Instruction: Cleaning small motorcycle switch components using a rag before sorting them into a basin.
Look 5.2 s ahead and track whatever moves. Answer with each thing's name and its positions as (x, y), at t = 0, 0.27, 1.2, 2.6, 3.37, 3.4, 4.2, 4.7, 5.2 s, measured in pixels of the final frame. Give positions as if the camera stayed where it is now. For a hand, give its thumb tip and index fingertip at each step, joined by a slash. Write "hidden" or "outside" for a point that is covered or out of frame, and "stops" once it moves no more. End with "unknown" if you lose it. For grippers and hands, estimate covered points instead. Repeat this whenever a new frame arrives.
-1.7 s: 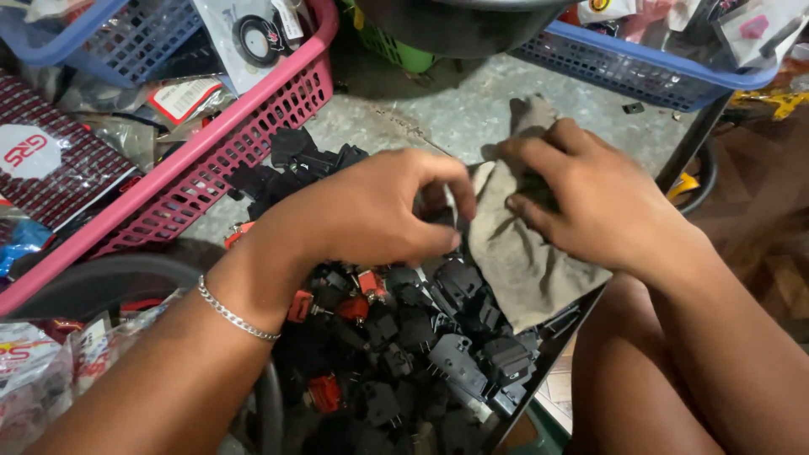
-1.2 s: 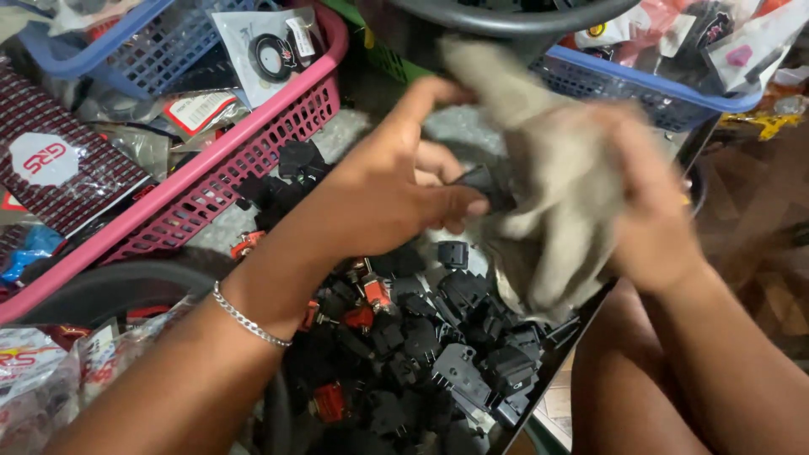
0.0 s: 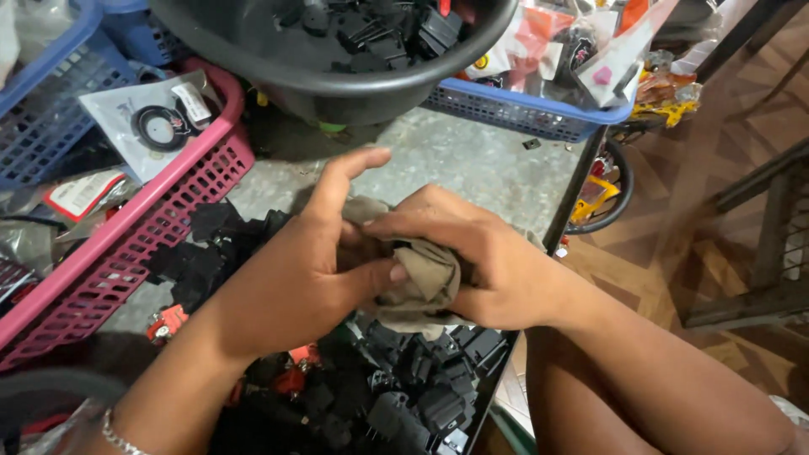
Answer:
beige rag: (415, 278) (409, 289) (430, 281) (416, 198) (416, 198) (416, 198) (446, 172) (451, 201) (418, 230)
black switch with pins: hidden hidden (377, 221) (382, 225) (591, 396) (593, 382) hidden hidden hidden
small square black switch: (363, 308) (363, 308) (363, 308) (363, 308) (378, 303) (378, 303) (389, 277) (393, 243) (406, 232)
left hand: (394, 277)/(392, 158) (385, 260)/(405, 186) (389, 253)/(402, 178) (384, 277)/(358, 231) (339, 311)/(384, 299) (339, 312)/(386, 298) (368, 296)/(398, 275) (365, 248)/(384, 193) (383, 269)/(387, 170)
right hand: (420, 289)/(372, 235) (429, 287)/(379, 228) (442, 252)/(431, 236) (429, 257)/(419, 238) (595, 343)/(581, 365) (588, 307)/(567, 319) (450, 233)/(435, 190) (494, 156)/(496, 153) (416, 263)/(427, 242)

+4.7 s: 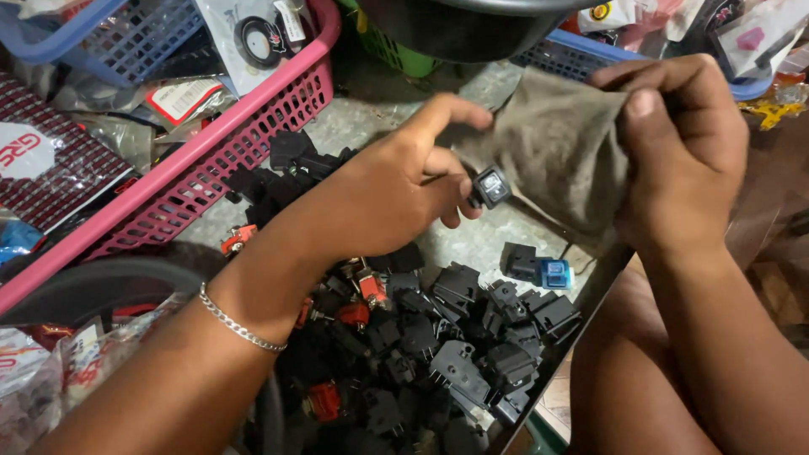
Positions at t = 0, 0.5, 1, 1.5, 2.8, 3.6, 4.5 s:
beige rag: (562, 152) (513, 179) (544, 188) (514, 208) (531, 243) (538, 223) (529, 165)
small square black switch: (490, 187) (509, 176) (529, 165) (525, 174) (531, 172) (507, 148) (513, 213)
left hand: (461, 187)/(489, 131) (484, 210)/(515, 98) (489, 208)/(503, 186) (493, 202)/(493, 192) (512, 187)/(509, 165) (492, 168)/(502, 177) (514, 244)/(499, 238)
right hand: (627, 105)/(631, 103) (505, 214)/(526, 192) (548, 170)/(569, 154) (512, 198)/(508, 147) (540, 188)/(534, 144) (561, 173)/(572, 124) (545, 215)/(529, 199)

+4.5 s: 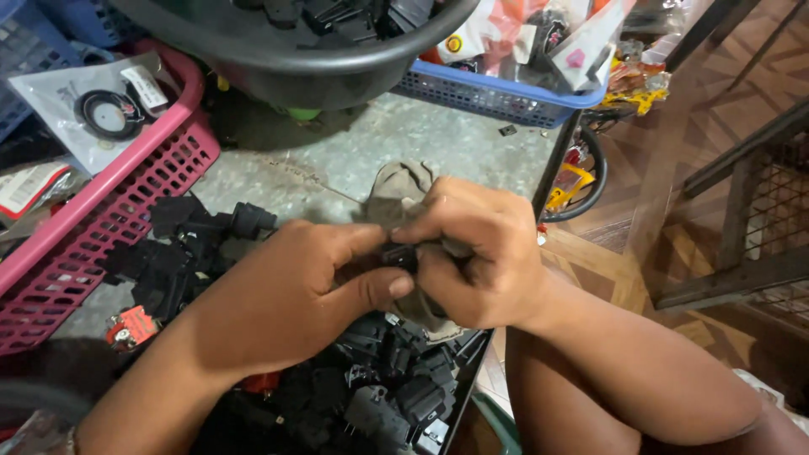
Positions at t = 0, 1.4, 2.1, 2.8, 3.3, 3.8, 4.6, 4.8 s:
beige rag: (407, 209) (421, 311) (443, 289) (452, 246) (408, 169) (391, 214) stops
black plastic basin: (297, 35) (297, 35) (297, 35) (297, 35) (297, 35) (302, 44) (275, 81) (286, 94)
small square black switch: (399, 258) (391, 239) (550, 369) hidden hidden hidden hidden hidden
black switch block: hidden hidden hidden hidden (361, 309) (358, 308) (342, 258) (345, 246)
left hand: (403, 288)/(396, 281) (396, 271)/(377, 268) (364, 247)/(367, 244) (354, 273)/(364, 270) (346, 342)/(383, 313) (344, 340)/(360, 308) (338, 286)/(381, 236) (339, 269)/(360, 244)
right hand: (428, 254)/(408, 243) (431, 291)/(417, 276) (611, 348)/(587, 370) (480, 171)/(449, 145) (468, 158)/(468, 137) (403, 138)/(415, 47) (407, 179)/(391, 161) (424, 165)/(406, 159)

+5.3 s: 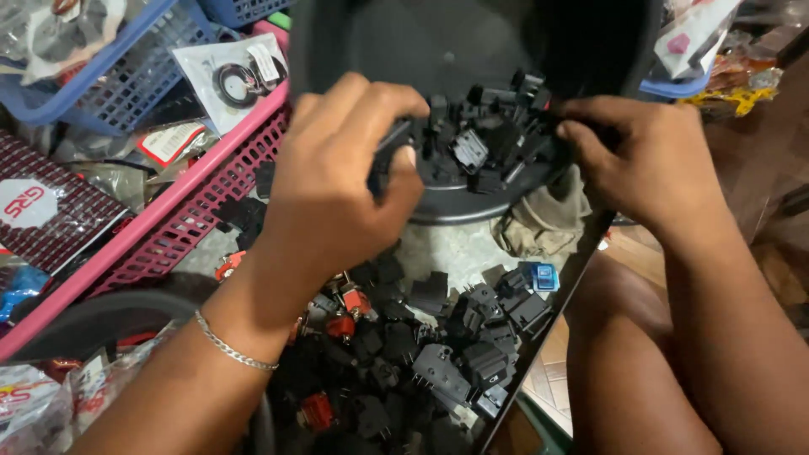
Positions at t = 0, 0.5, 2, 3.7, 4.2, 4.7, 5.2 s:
beige rag: (546, 221) (555, 223) (657, 169) (719, 242) (537, 234) (539, 253) (594, 252)
black plastic basin: (468, 76) (477, 78) (534, 108) (521, 94) stops
black switch block: (392, 149) hidden hidden (538, 227) (500, 187) (495, 206) (523, 236)
left hand: (406, 160)/(427, 120) (415, 200)/(443, 161) (421, 177)/(414, 190) (519, 258)/(558, 187) (517, 276)/(521, 177) (520, 296)/(501, 216) (549, 280)/(544, 221)
right hand: (574, 131)/(568, 105) (596, 240)/(587, 170) (677, 141)/(693, 109) outside/(785, 79) (569, 301)/(522, 217) (584, 301)/(545, 227) (621, 282)/(618, 237)

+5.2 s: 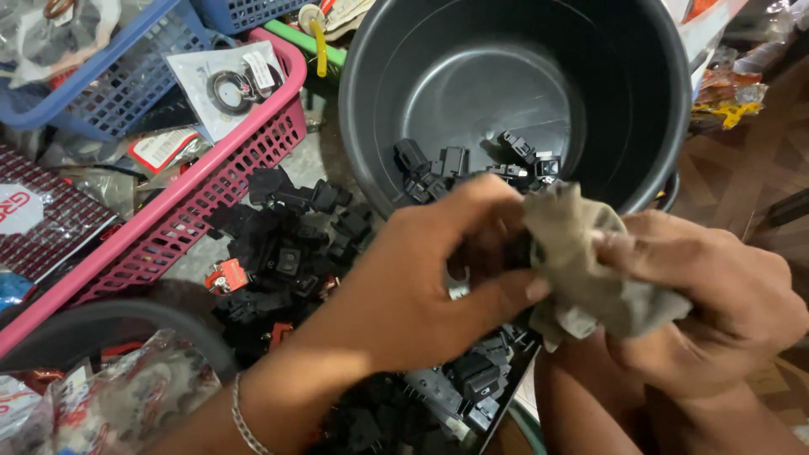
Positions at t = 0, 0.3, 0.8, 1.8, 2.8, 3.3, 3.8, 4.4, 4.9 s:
beige rag: (588, 265) (600, 254) (568, 278) (601, 285) (610, 303) (595, 308) (609, 296) (618, 291) (574, 303)
black switch block: (516, 246) (528, 226) (495, 274) (512, 212) (566, 273) (546, 268) (550, 274) (559, 272) (527, 232)
left hand: (541, 293)/(536, 232) (543, 265)/(540, 242) (535, 302)/(549, 294) (524, 260)/(518, 194) (564, 337)/(580, 238) (541, 314)/(575, 224) (545, 324)/(586, 238) (535, 308)/(557, 248) (517, 257)/(537, 213)
right hand: (611, 293)/(609, 248) (602, 258)/(624, 228) (573, 331)/(560, 237) (641, 345)/(559, 241) (611, 275)/(591, 238) (583, 293)/(583, 225) (585, 287)/(586, 248) (612, 280)/(596, 255) (570, 286)/(576, 219)

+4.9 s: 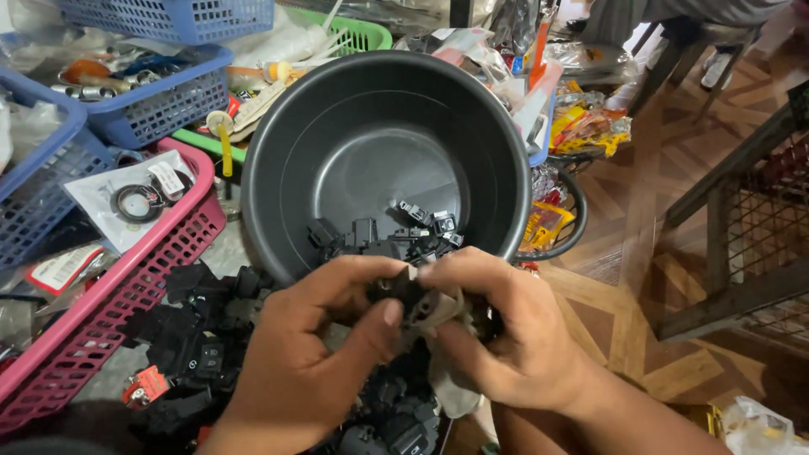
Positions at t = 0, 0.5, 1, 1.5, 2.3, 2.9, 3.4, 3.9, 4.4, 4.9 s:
beige rag: (449, 348) (461, 374) (489, 432) hidden hidden (491, 435) (482, 433) (473, 435) (465, 439) (458, 445)
blue switch: hidden hidden (447, 333) (447, 333) hidden hidden hidden hidden hidden (442, 385)
left hand: (392, 318)/(404, 275) (338, 272)/(347, 243) (421, 408)/(407, 389) (436, 411)/(459, 347) (423, 411)/(429, 389) (398, 421)/(419, 386) (398, 438)/(436, 423) outside/(409, 440) outside/(407, 449) (419, 431)/(420, 415)
right hand: (448, 331)/(432, 275) (460, 393)/(423, 368) (651, 353)/(670, 400) (701, 405)/(711, 436) (554, 421)/(544, 396) (470, 373)/(439, 337) (492, 393)/(459, 373) (487, 396)/(465, 377) (500, 415)/(462, 392) (470, 433)/(458, 410)

